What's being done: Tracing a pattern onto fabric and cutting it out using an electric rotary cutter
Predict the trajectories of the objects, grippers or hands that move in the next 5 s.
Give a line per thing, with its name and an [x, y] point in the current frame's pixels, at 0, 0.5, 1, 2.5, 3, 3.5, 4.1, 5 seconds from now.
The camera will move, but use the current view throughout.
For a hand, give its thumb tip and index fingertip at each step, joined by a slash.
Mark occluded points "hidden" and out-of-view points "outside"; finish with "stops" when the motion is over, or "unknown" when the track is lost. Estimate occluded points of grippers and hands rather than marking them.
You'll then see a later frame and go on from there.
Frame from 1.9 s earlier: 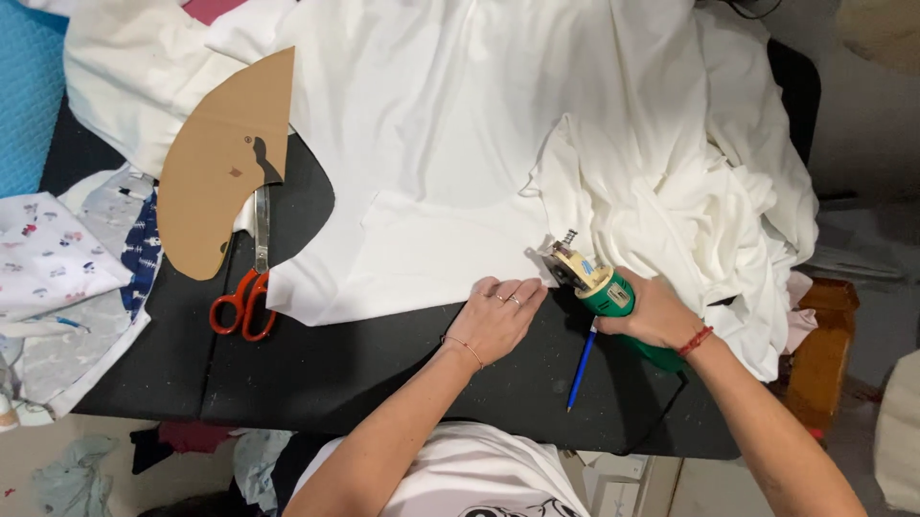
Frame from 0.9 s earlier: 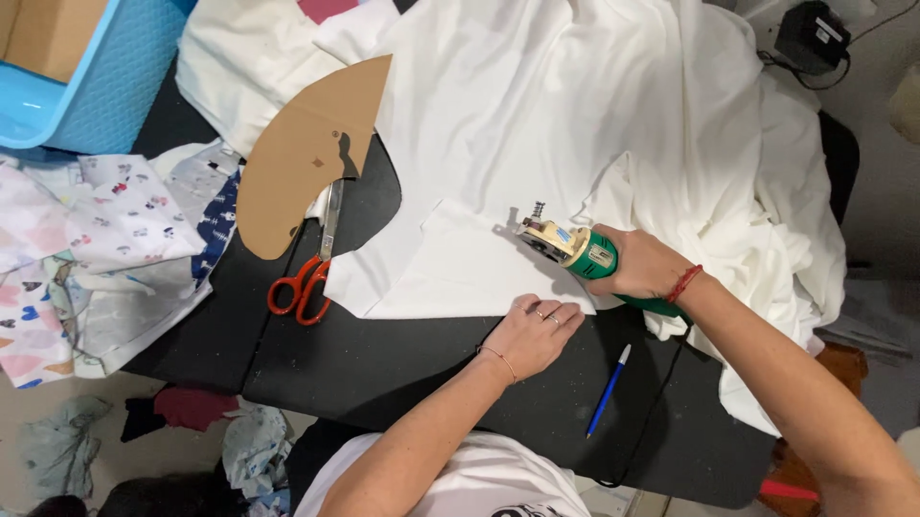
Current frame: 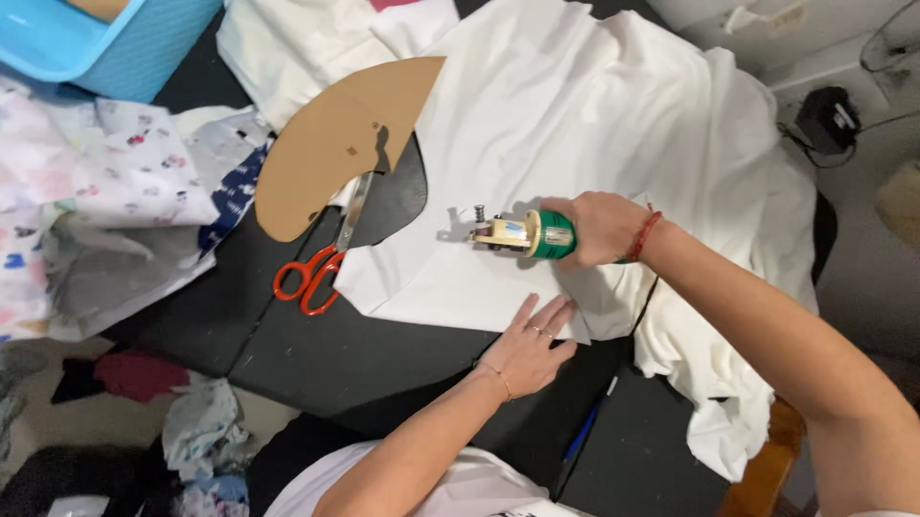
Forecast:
green electric rotary cutter: [548, 234] [510, 225] [559, 244] [539, 406] [545, 383] [547, 348] [515, 319] [458, 323]
left hand: [565, 356]/[573, 345] [541, 352]/[542, 351] [425, 292]/[424, 281] [472, 367]/[486, 332] [474, 365]/[486, 332] [475, 363]/[488, 332] [475, 360]/[486, 337] [397, 302]/[402, 302]
right hand: [559, 270]/[539, 215] [541, 255]/[515, 212] [577, 279]/[560, 226] [518, 419]/[538, 399] [526, 399]/[548, 360] [531, 376]/[547, 330] [509, 354]/[521, 307] [434, 355]/[471, 323]

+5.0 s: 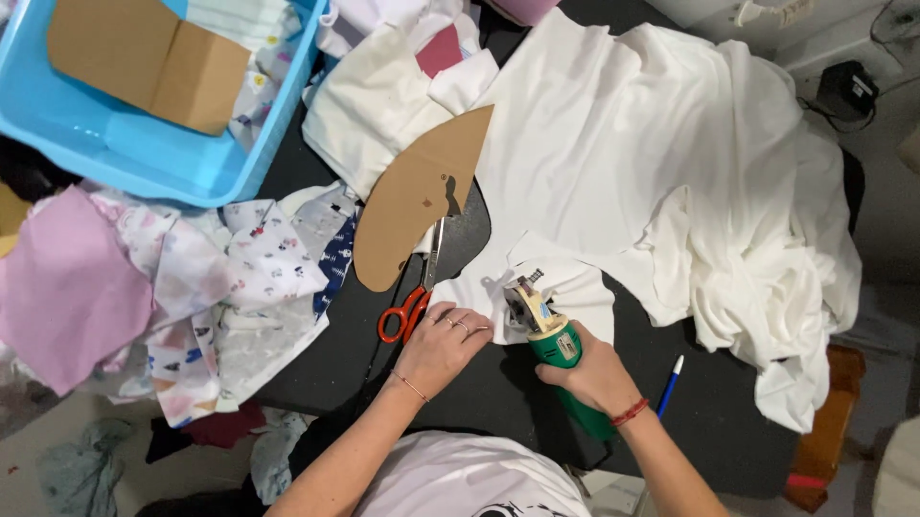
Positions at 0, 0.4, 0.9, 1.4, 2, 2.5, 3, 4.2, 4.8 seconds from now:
green electric rotary cutter: [555, 346] [534, 349] [524, 342] [580, 428] [724, 448] [729, 414] [728, 437] stops
white curved fabric cutout: [571, 290] [571, 290] [571, 290] [571, 290] [584, 302] [611, 388] [588, 375] [748, 420] [748, 420]
curved white fabric piece with small print: [270, 258] [270, 258] [270, 258] [270, 258] [270, 258] [270, 258] [267, 267] [651, 376] [669, 365]
left hand: [486, 334]/[490, 333] [479, 330]/[482, 331] [474, 331]/[472, 334] [454, 304]/[462, 304] [595, 363]/[608, 332] [502, 363]/[521, 352] [308, 325]/[336, 329] [680, 410]/[657, 390] [717, 420]/[738, 398]
right hand: [530, 374]/[550, 338] [491, 352]/[523, 343] [486, 323]/[515, 337] [559, 441]/[580, 408] [699, 454]/[751, 469] [703, 412]/[746, 403] [580, 398]/[581, 374] [767, 454]/[695, 347] [780, 398]/[688, 358]

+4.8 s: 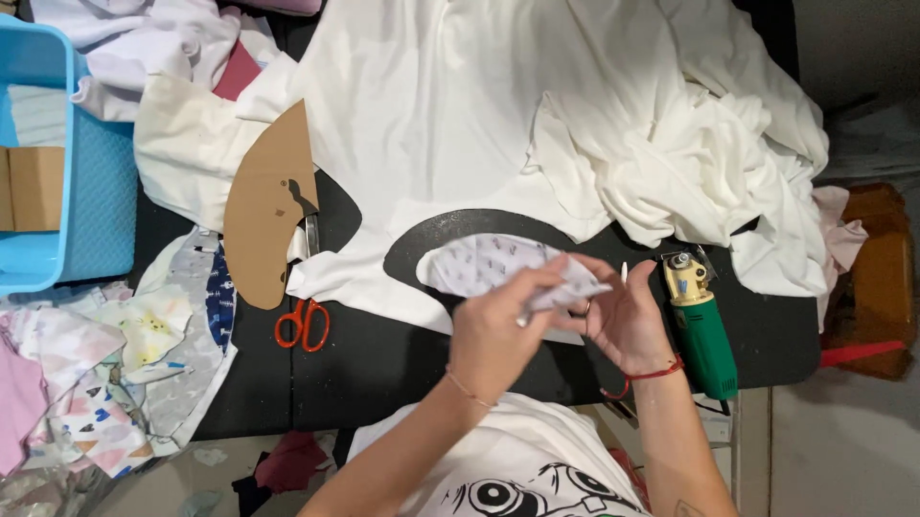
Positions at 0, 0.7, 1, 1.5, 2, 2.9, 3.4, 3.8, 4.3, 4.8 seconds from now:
curved white fabric piece with small print: [506, 269] [499, 288] [483, 276] [409, 368] outside outside outside outside outside hidden
grey patterned fabric piece: [194, 316] [194, 316] [194, 316] [194, 316] [194, 316] [194, 316] [168, 297] [154, 304] [193, 301] [165, 279]
navy patterned fabric piece: [221, 297] [221, 297] [221, 297] [221, 297] [221, 297] [221, 297] [221, 297] [185, 300] [220, 304] hidden
left hand: [553, 305]/[556, 275] [535, 375]/[537, 369] [508, 327]/[509, 303] [407, 372]/[409, 351] outside [79, 382]/[66, 398] [167, 370]/[170, 362] [136, 382]/[144, 379] [224, 381]/[205, 359] [143, 366]/[143, 366]
right hand: [651, 260]/[567, 256] [549, 315]/[571, 295] [522, 304]/[535, 293] [389, 389]/[366, 320] [312, 383]/[288, 319] [324, 378]/[308, 338] [381, 396]/[362, 358] [412, 405]/[396, 366] [419, 406]/[409, 364] [413, 403]/[403, 362]

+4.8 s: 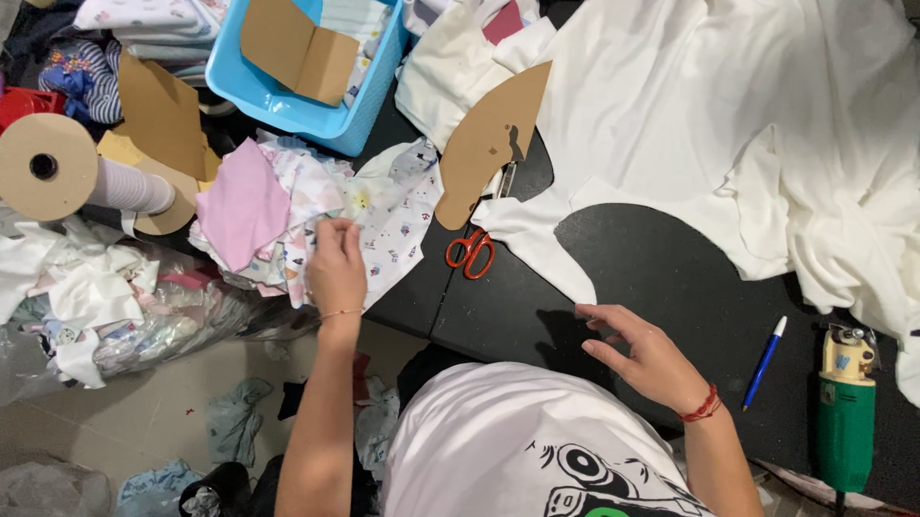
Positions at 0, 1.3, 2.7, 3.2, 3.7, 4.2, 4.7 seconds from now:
grey patterned fabric piece: [400, 169] [404, 192] [417, 180] [414, 182] [420, 186] [435, 217] [439, 233]
navy patterned fabric piece: hidden [421, 201] [445, 170] [444, 169] [449, 171] [454, 180] [451, 183]
curved white fabric piece with small print: [400, 237] [404, 238] [436, 245] [434, 239] [444, 245] [467, 259] [475, 261]
left hand: [361, 231]/[358, 232] [376, 262]/[377, 257] [402, 245]/[404, 244] [398, 252]/[398, 251] [421, 252]/[421, 253] [459, 276]/[457, 257] [455, 282]/[447, 273]
right hand: [585, 346]/[579, 310] [584, 334]/[581, 300] [512, 287]/[523, 279] [498, 291]/[504, 292] [507, 283]/[510, 285] [497, 285]/[503, 289] [498, 285]/[500, 288]

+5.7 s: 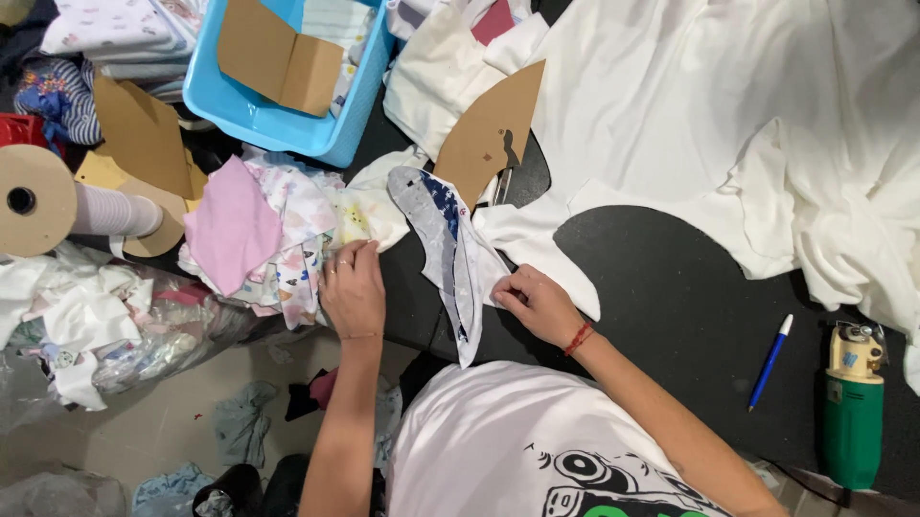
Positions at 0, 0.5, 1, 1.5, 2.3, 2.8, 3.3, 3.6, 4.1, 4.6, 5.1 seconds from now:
cream curved fabric piece: [379, 201] [371, 204] [434, 268] [431, 279] [435, 274] [435, 273] [436, 275] [430, 277] [433, 274] [432, 277] [460, 306]
curved white fabric piece with small print: [476, 273] [476, 274] [482, 310] [485, 275] stops
left hand: [371, 254]/[371, 241] [380, 246]/[369, 244] [478, 313]/[470, 297] [438, 292]/[429, 293] [442, 295]/[437, 302] [431, 294]/[439, 303] [432, 294]/[439, 305] [431, 285]/[439, 302] [440, 294]/[436, 301] [441, 280]/[433, 291] [442, 273]/[443, 252]
right hand: [500, 294]/[499, 294] [500, 294]/[499, 295] [500, 293]/[499, 293] [468, 337]/[472, 315] [504, 290]/[505, 293] [502, 290]/[504, 293] [498, 294]/[500, 293] [477, 330]/[476, 329] [491, 313]/[498, 306] [491, 318]/[500, 314] [520, 335]/[524, 321]

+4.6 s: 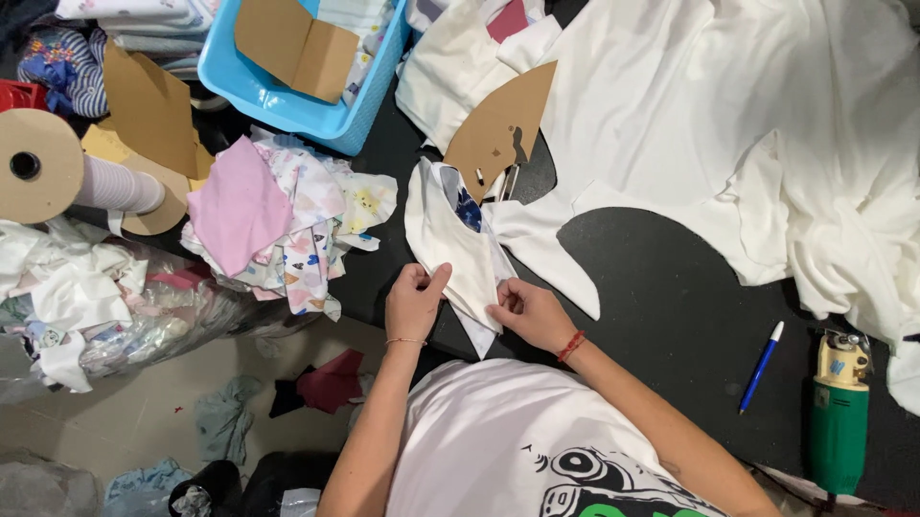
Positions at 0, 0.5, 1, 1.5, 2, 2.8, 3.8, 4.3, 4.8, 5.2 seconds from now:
cream curved fabric piece: [451, 251] [482, 271] [482, 259] [486, 259] [493, 262] [496, 262] [508, 267] [199, 99] outside outside
left hand: [446, 268]/[436, 280] [451, 257]/[453, 238] [431, 254]/[427, 223] [429, 244]/[417, 216] [428, 243]/[422, 223] [487, 265]/[488, 250] [497, 268]/[497, 257] [177, 66]/[174, 72] [128, 14]/outside [319, 205]/[281, 162]
right hand: [493, 310]/[502, 306] [524, 324]/[529, 311] [549, 285]/[556, 276] [582, 280]/[579, 267] [585, 282]/[584, 267] [528, 282]/[548, 230] [531, 279]/[526, 277] [512, 277]/[510, 247] [520, 268]/[520, 242] [491, 264]/[484, 247]

